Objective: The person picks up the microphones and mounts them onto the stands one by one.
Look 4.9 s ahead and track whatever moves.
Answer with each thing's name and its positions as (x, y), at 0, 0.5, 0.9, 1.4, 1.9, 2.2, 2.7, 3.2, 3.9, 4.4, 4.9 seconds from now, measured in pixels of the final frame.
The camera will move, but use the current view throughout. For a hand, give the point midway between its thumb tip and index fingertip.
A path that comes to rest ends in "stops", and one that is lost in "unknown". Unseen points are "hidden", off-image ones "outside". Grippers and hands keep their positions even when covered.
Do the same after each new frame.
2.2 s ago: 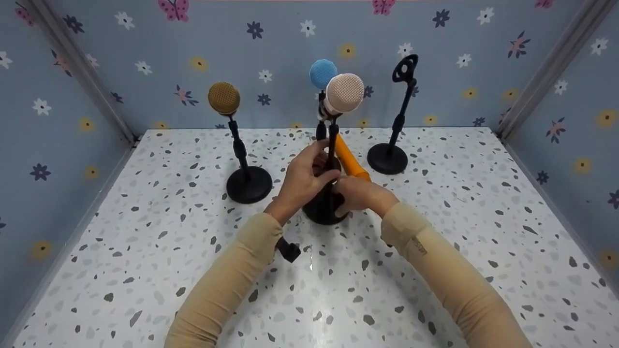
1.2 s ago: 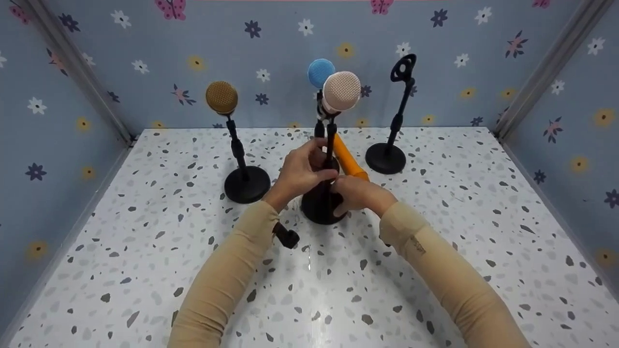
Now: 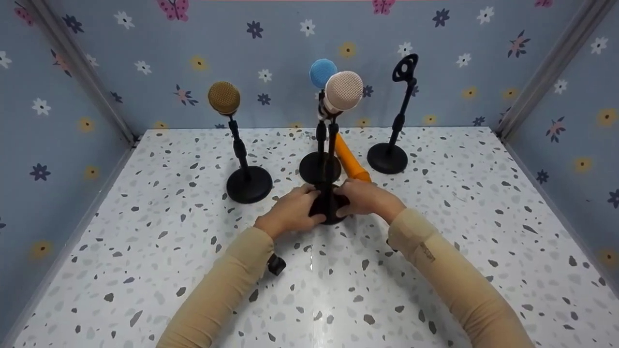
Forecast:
black stand with pale pink microphone: (332, 149) (332, 149) (326, 150) (298, 143) (277, 131) (273, 127) stops
left hand: (317, 201) (315, 200) (315, 205) (291, 197) (274, 183) (271, 178) (269, 175) (270, 176) (281, 183) (278, 188) (278, 188)
right hand: (330, 204) (330, 204) (325, 203) (303, 198) (285, 183) (281, 178) (279, 175) (289, 181) (350, 154) (355, 154) (347, 158)

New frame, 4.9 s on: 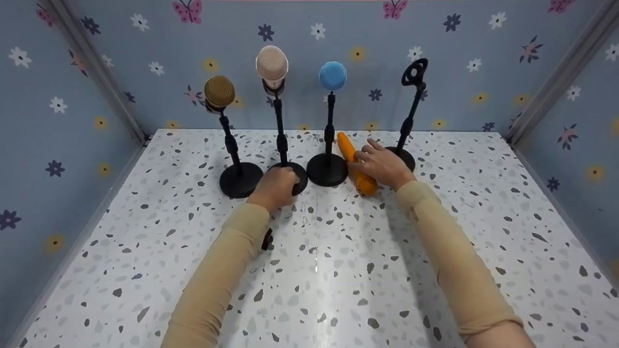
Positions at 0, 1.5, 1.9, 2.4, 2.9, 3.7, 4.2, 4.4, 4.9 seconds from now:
orange microphone: (355, 164) (361, 162) (366, 140) (385, 144) (404, 157) (411, 163) (428, 164) (437, 172) (453, 188)
left hand: (284, 189) (285, 188) (286, 188) (285, 189) (285, 188) (288, 187) (363, 161) (379, 145) (402, 126)
right hand: (354, 161) (352, 153) (355, 137) (369, 142) (385, 153) (394, 157) (410, 158) (418, 165) (434, 180)

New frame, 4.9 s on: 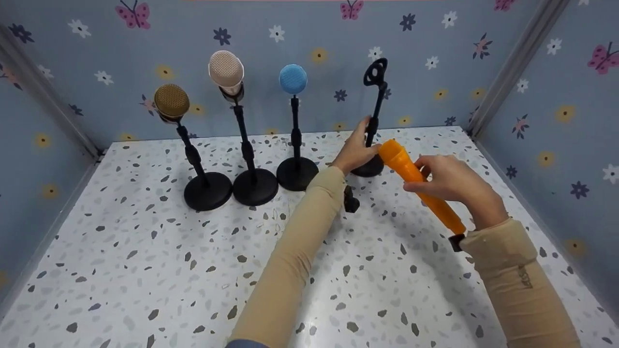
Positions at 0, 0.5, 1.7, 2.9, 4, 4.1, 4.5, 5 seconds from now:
orange microphone: (419, 185) (420, 185) (411, 186) (357, 170) (354, 152) (354, 141) (364, 113) (368, 106)
black microphone stand with clip: (373, 124) (373, 126) (363, 158) (314, 181) (309, 179) stops
left hand: (368, 126) (369, 129) (361, 158) (312, 182) (311, 150) (313, 147) (314, 137) (311, 128)
right hand: (401, 178) (401, 177) (393, 179) (344, 170) (341, 151) (342, 140) (345, 113) (350, 106)

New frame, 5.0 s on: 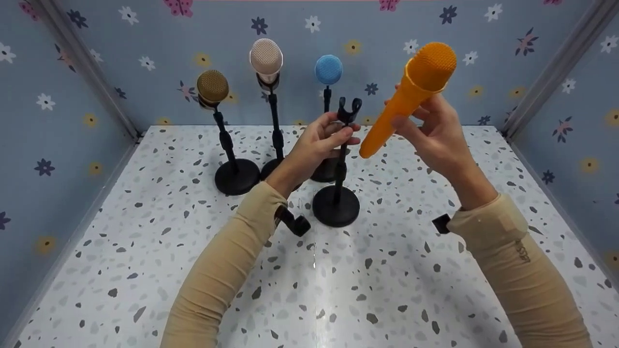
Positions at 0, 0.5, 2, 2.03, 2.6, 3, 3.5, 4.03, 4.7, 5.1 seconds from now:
orange microphone: (406, 99) (442, 64) (396, 62) (401, 61) (388, 94) (391, 102) (389, 98) (385, 104) stops
left hand: (344, 119) (341, 115) (345, 116) (345, 116) (344, 117) (346, 118) (343, 122) (343, 124) (348, 131) (348, 132)
right hand: (387, 97) (410, 69) (374, 64) (376, 63) (361, 91) (371, 97) (362, 97) (358, 101) stops

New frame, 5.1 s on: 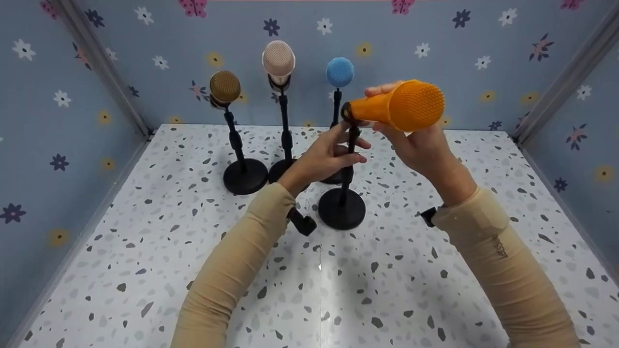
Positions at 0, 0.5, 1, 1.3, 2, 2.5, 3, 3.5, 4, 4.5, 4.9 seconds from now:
orange microphone: (393, 107) (379, 110) (375, 111) (370, 108) (368, 107) stops
left hand: (358, 135) (357, 135) (358, 136) (356, 135) (355, 137) (354, 138) (354, 146) (348, 163) stops
right hand: (367, 104) (354, 107) (356, 105) (352, 105) (350, 103) (349, 106) (358, 107) (364, 147) (338, 205) (341, 211) (341, 211)

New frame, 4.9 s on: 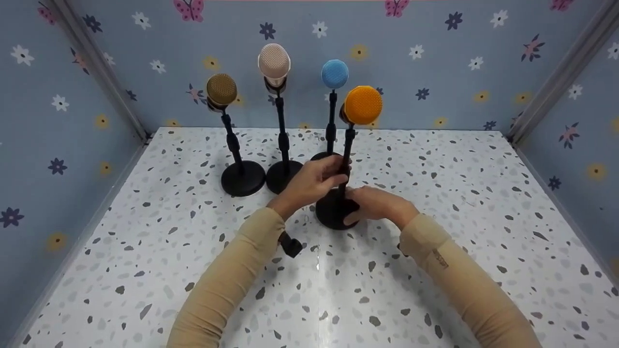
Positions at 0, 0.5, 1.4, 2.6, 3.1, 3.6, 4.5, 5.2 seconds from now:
orange microphone: (361, 106) (362, 108) (357, 109) (359, 116) (360, 119) (359, 120) stops

